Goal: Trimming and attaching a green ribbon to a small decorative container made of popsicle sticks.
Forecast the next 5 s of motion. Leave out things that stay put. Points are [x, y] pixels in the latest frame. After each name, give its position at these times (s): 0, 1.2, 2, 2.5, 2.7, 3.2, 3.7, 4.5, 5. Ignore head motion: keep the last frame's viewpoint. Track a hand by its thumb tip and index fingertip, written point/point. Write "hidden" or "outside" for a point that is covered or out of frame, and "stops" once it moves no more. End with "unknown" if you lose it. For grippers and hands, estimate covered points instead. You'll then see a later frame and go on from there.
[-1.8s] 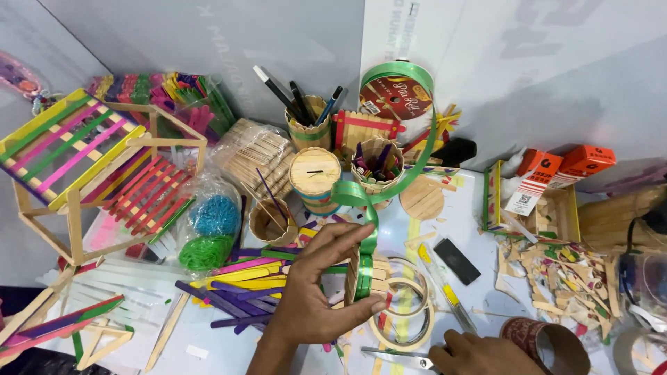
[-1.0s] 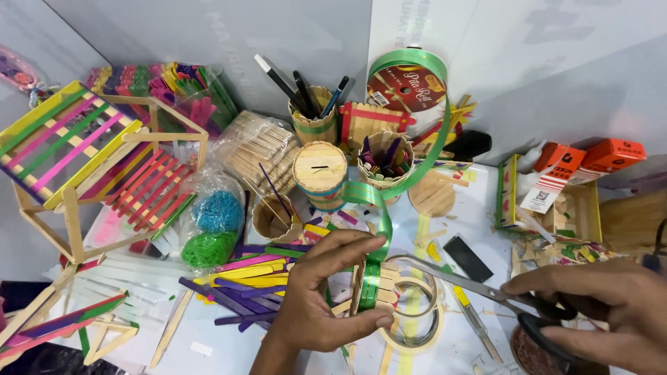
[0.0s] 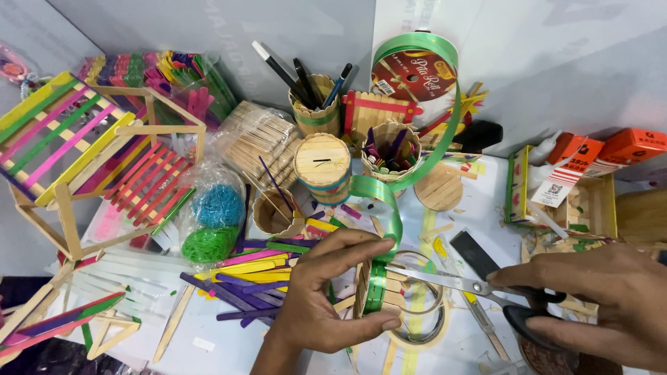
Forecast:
small popsicle-stick container: [380, 289] [378, 292] [379, 293] [382, 293] [383, 294] [387, 296] [387, 297] stops
black-handled scissors: [486, 290] [471, 285] [472, 287] [473, 287] [472, 287] [472, 288] [471, 285] [471, 294] [475, 292]
green satin ribbon: [379, 192] [379, 193] [381, 194] [382, 194] [382, 193] [385, 193] [374, 204] stops
left hand: [400, 319]/[390, 242] [399, 323]/[392, 246] [400, 326]/[393, 247] [402, 326]/[395, 241] [402, 327]/[394, 239] [404, 329]/[397, 238] [403, 336]/[399, 241] [407, 337]/[409, 246] [408, 336]/[408, 243]
right hand: [522, 320]/[488, 278] [514, 311]/[474, 267] [514, 317]/[475, 271] [514, 315]/[474, 272] [511, 316]/[472, 273] [507, 315]/[469, 279] [508, 313]/[470, 273] [511, 318]/[470, 283] [514, 318]/[471, 280]

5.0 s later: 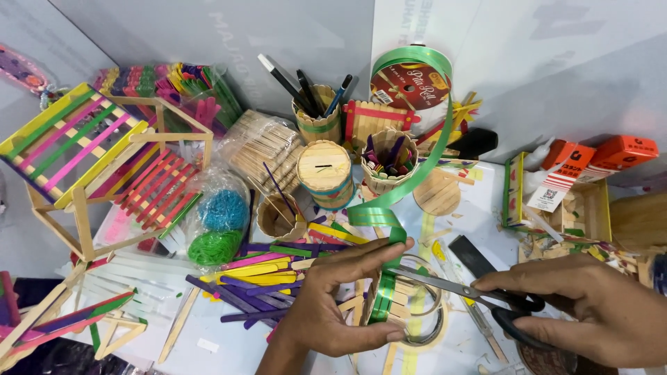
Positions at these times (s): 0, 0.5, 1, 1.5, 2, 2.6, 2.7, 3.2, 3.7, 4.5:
small popsicle-stick container: [388, 298] [390, 303] [380, 293] [388, 304] [398, 310] [396, 315] [395, 315] [398, 320] [385, 305] [392, 305]
black-handled scissors: [472, 294] [465, 294] [516, 284] [509, 283] [481, 302] [468, 297] [468, 297] [468, 300] [498, 297] [528, 284]
left hand: [404, 331]/[405, 244] [406, 334]/[407, 243] [399, 326]/[388, 232] [407, 339]/[400, 244] [412, 349]/[410, 249] [408, 355]/[412, 253] [407, 355]/[413, 254] [408, 361]/[416, 258] [401, 339]/[391, 231] [410, 329]/[410, 242]
right hand: [510, 318]/[468, 282] [501, 320]/[460, 284] [539, 312]/[513, 280] [534, 327]/[509, 273] [521, 326]/[472, 293] [507, 321]/[464, 290] [507, 321]/[464, 289] [504, 326]/[460, 293] [535, 327]/[490, 293] [569, 331]/[490, 293]

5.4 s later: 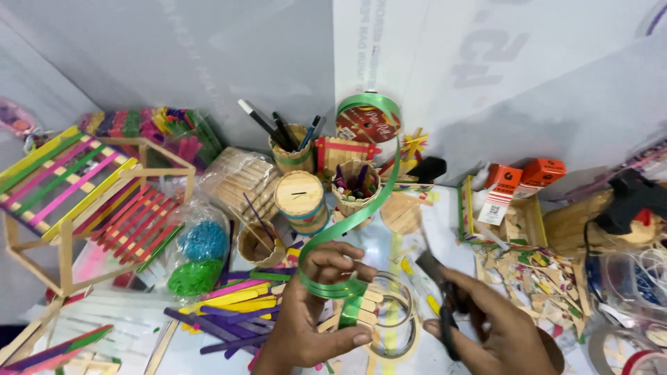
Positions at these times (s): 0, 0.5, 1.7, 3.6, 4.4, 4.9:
small popsicle-stick container: [357, 306] [375, 322] [375, 268] [376, 265] [367, 267] [371, 273]
black-handled scissors: [442, 283] [416, 280] [405, 271] hidden hidden outside
left hand: [370, 329]/[353, 269] [378, 356]/[371, 267] [341, 262]/[359, 240] [335, 260]/[355, 246] [328, 255]/[348, 240] [334, 260]/[352, 247]
right hand: [434, 323]/[443, 266] [393, 309]/[400, 281] [418, 282]/[417, 255] unknown

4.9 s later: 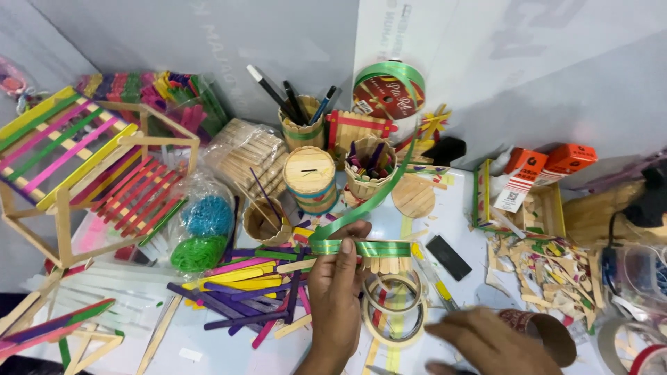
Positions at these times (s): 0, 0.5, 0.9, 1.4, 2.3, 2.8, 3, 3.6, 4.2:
small popsicle-stick container: [385, 257] [407, 273] [407, 278] [404, 277] [409, 275] [408, 274] [411, 275] [412, 280] [416, 268]
green satin ribbon: [352, 216] [363, 211] [363, 209] [360, 209] [363, 204] [364, 205] [366, 209] [368, 210] [403, 209]
left hand: [347, 242]/[365, 229] [379, 251]/[382, 239] [397, 251]/[388, 271] [392, 252]/[379, 269] [383, 251]/[371, 281] [384, 251]/[372, 280] [383, 249]/[385, 252] [377, 252]/[385, 253] [438, 293]/[403, 242]
right hand: [430, 362]/[428, 324] [421, 297]/[434, 260] [415, 305]/[424, 273] [414, 304]/[417, 270] [423, 294]/[416, 265] [424, 294]/[413, 264] [421, 296]/[423, 265] [433, 306]/[433, 282] [422, 298]/[450, 300]

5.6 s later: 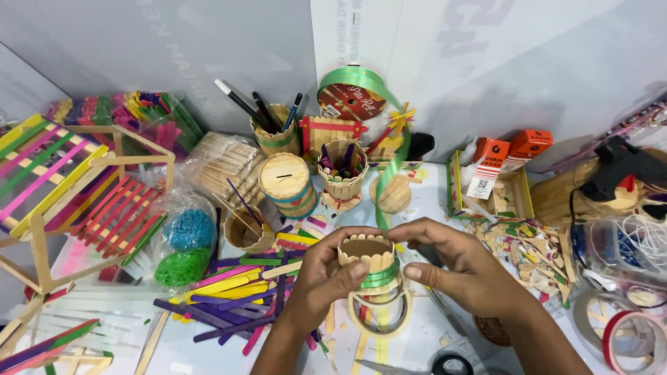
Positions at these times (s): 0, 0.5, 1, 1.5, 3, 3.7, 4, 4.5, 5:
small popsicle-stick container: [367, 262] [354, 251] stops
green satin ribbon: [379, 208] [416, 199] [389, 214] [385, 214] [395, 211] stops
left hand: [365, 263]/[382, 236] [359, 254]/[363, 230] [364, 252]/[363, 219] [362, 251]/[359, 216] [363, 249]/[358, 218] [363, 255]/[360, 222] stops
right hand: [406, 267]/[387, 237] [404, 264]/[394, 260] [393, 266]/[386, 268] [393, 266]/[386, 267] [396, 257]/[393, 262] [396, 259]/[396, 263] stops

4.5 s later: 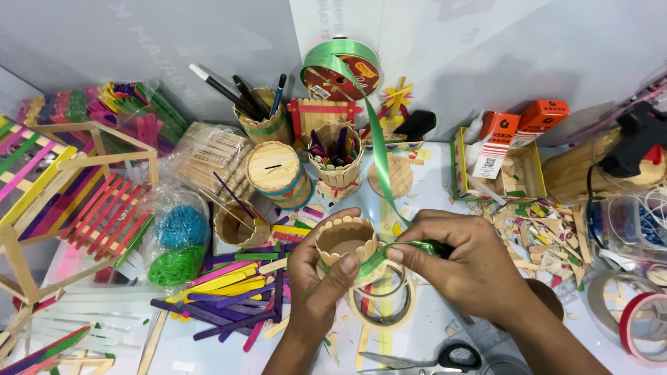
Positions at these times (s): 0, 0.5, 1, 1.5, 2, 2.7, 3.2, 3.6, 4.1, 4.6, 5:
small popsicle-stick container: [347, 246] [346, 244] [343, 241] [344, 243] [345, 244] [347, 246] [351, 243] [365, 254] [352, 251] [344, 256] [339, 258]
green satin ribbon: [392, 204] [395, 203] [397, 203] [392, 204] [387, 204] [383, 200] [389, 198] [405, 197] [451, 179] [455, 188] [450, 186]
left hand: [355, 258]/[358, 216] [353, 252]/[353, 216] [355, 245]/[350, 212] [356, 249]/[353, 213] [354, 249]/[355, 214] [352, 255]/[355, 215] [349, 246]/[359, 214] [383, 278]/[365, 209] [375, 274]/[338, 204] [363, 281]/[324, 212] [357, 281]/[322, 213]
right hand: [388, 252]/[394, 257] [393, 251]/[398, 257] [402, 258]/[405, 263] [401, 248]/[404, 256] [391, 246]/[395, 256] [386, 247]/[390, 254] [390, 246]/[393, 253] [399, 252]/[406, 264] [417, 295]/[419, 292] [409, 320]/[407, 316] [406, 321]/[406, 312]

